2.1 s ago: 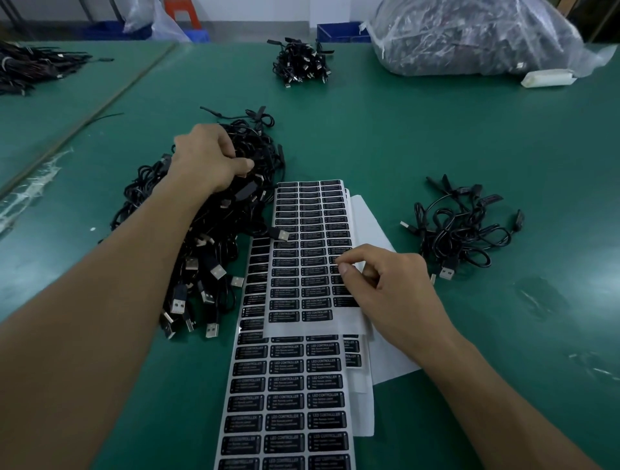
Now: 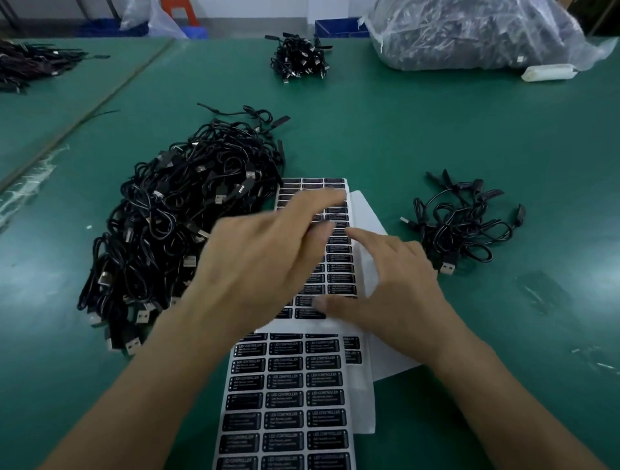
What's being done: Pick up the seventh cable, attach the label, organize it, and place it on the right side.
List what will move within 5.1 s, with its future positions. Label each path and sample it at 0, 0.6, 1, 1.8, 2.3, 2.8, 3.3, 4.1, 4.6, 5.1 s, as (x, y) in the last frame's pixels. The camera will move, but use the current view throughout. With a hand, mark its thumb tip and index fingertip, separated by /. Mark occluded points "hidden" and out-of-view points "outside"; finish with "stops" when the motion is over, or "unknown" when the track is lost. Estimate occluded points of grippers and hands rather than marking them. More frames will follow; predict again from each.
sheet of black labels: (325, 254) (323, 246) (328, 244) (327, 219) (327, 226) (317, 254) (312, 225) stops
black USB cable with controller: hidden (319, 240) (312, 227) (315, 274) (309, 269) hidden hidden hidden hidden hidden
small black label sticker: (309, 314) hidden hidden hidden hidden (320, 234) (338, 261) (338, 255) (342, 255) (347, 244)
left hand: (327, 213)/(341, 184) (311, 234)/(305, 254) (307, 229)/(316, 222) (356, 287)/(340, 292) (337, 276)/(335, 288) (305, 225)/(305, 240) (321, 249)/(329, 262) (329, 251)/(331, 268) (333, 250)/(338, 266) (344, 260)/(341, 273)
right hand: (315, 301)/(342, 228) (338, 278)/(355, 215) (345, 276)/(354, 228) (344, 259)/(362, 233) (341, 260)/(359, 235) (319, 298)/(343, 236) (319, 279)/(344, 257) (340, 263)/(345, 264) (344, 263)/(346, 267) (348, 251)/(355, 261)

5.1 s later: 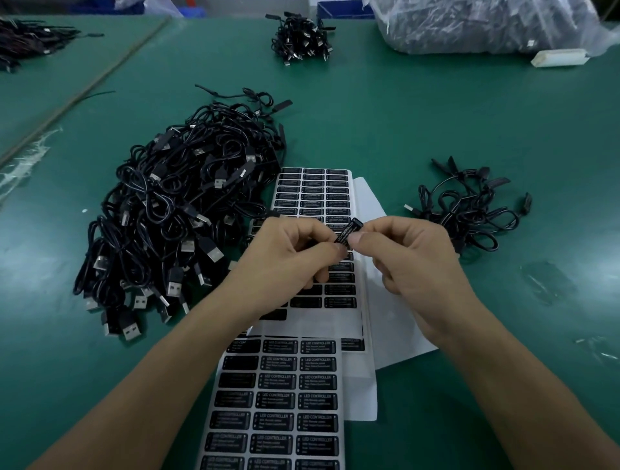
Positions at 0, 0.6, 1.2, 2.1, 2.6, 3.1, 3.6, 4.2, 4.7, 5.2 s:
small black label sticker: (349, 231) (374, 208) (386, 179) (353, 210) (346, 218) (342, 221) stops
left hand: (344, 247)/(341, 260) (329, 243)/(357, 235) (333, 240)/(327, 233) (317, 228)/(332, 249) (327, 236)/(340, 241) (327, 236)/(340, 238) (330, 238)/(332, 240) (329, 240)/(336, 243) (333, 241)/(343, 245) (332, 234)/(340, 247)
right hand: (349, 238)/(356, 248) (371, 212)/(374, 224) (348, 226)/(379, 179) (351, 220)/(349, 225) (345, 227)/(341, 230) (344, 227)/(342, 232) (342, 226)/(339, 233) stops

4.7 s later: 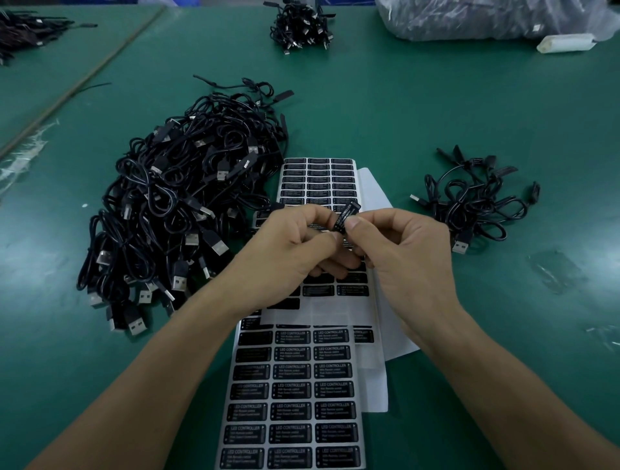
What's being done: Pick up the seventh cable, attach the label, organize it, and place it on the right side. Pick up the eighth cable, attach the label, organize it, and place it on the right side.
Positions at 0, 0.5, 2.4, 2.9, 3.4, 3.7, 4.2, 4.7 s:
black USB cable with controller: (342, 222) (345, 219) (345, 222) (314, 221) (387, 219) (444, 209) stops
left hand: (341, 233)/(351, 237) (339, 227)/(348, 239) (348, 232)/(334, 248) unknown
right hand: (347, 218)/(344, 228) (349, 219)/(346, 228) (352, 209)/(346, 221) (289, 264)/(293, 231) (397, 175)/(381, 195) (478, 168)/(505, 153) (351, 241)/(342, 246) (344, 252)/(335, 254)

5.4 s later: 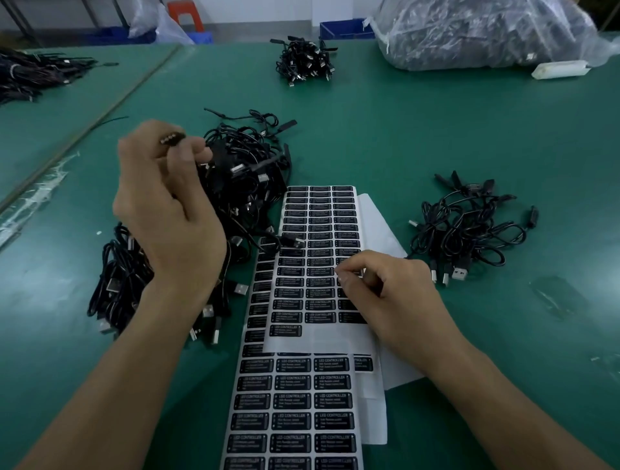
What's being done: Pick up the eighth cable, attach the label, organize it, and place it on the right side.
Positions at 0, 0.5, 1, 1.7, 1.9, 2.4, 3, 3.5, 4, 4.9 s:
sheet of black labels: (318, 266) (318, 266) (318, 266) (318, 266) (318, 266) (318, 266) (318, 266) (328, 263) (327, 259) (327, 242)
black USB cable with controller: (208, 170) (395, 263) (397, 283) (383, 197) (402, 188) (378, 301) (357, 314) (303, 319) (296, 302) (302, 308)
left hand: (164, 135)/(181, 131) (366, 263)/(388, 249) (384, 263)/(388, 247) (316, 266)/(291, 233) (291, 247)/(285, 242) (242, 228)/(242, 183) (346, 225)/(372, 233) (278, 206)/(301, 231) (290, 215)/(288, 213) (276, 211)/(291, 231)
right hand: (341, 275)/(334, 277) (323, 304)/(326, 269) (337, 294)/(322, 286) (468, 192)/(417, 192) (484, 185)/(434, 187) (397, 219)/(373, 232) (353, 262)/(338, 242) (319, 301)/(356, 229) (313, 306)/(354, 233) (342, 295)/(361, 213)

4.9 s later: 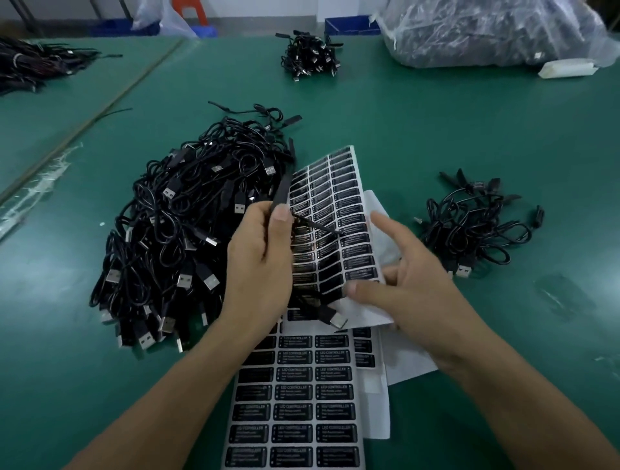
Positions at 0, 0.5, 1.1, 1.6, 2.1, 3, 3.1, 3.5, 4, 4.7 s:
sheet of black labels: (331, 237) (362, 216) (359, 229) (359, 232) (358, 234) (343, 214) stops
black USB cable with controller: (305, 302) (312, 329) (308, 334) (305, 329) (305, 331) (297, 317) (297, 319) (300, 322) (303, 321) (309, 328)
small black label sticker: hidden hidden hidden hidden hidden (333, 254) (335, 255) (333, 251) (360, 230) (358, 223)
left hand: (281, 205)/(296, 225) (349, 280)/(321, 264) (361, 292)/(324, 267) (330, 281)/(300, 263) (334, 287)/(301, 264) (320, 252)/(278, 243) (321, 252)/(278, 243) (329, 251)/(283, 244) (316, 213)/(329, 245) (341, 247)/(355, 235)
right hand: (345, 291)/(366, 209) (377, 251)/(410, 203) (355, 262)/(389, 199) (352, 265)/(384, 206) (352, 264)/(386, 205) (335, 289)/(364, 215) (347, 273)/(364, 226) (339, 260)/(344, 259) (360, 234)/(366, 250) (361, 232)/(356, 228)

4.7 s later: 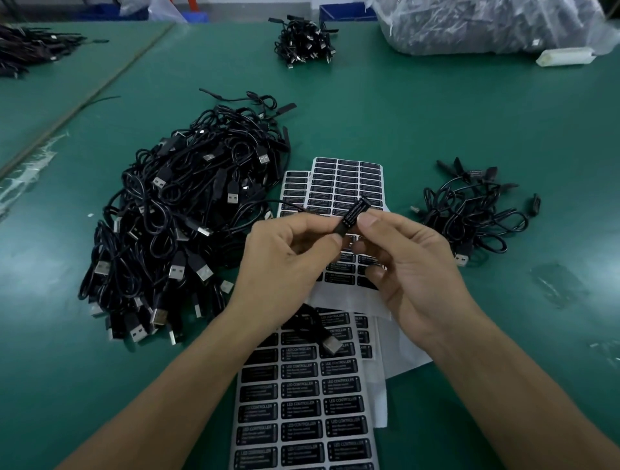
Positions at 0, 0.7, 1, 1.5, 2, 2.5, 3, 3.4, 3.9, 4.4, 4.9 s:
small black label sticker: (356, 212) (351, 217) (349, 217) (347, 219) (341, 217) (347, 218) (347, 218) (343, 213) (347, 215) stops
right hand: (359, 222)/(353, 218) (352, 221)/(348, 221) (352, 222)/(348, 221) (349, 223)/(348, 219) (344, 225)/(340, 219) (344, 226)/(352, 211) (349, 222)/(354, 210) stops

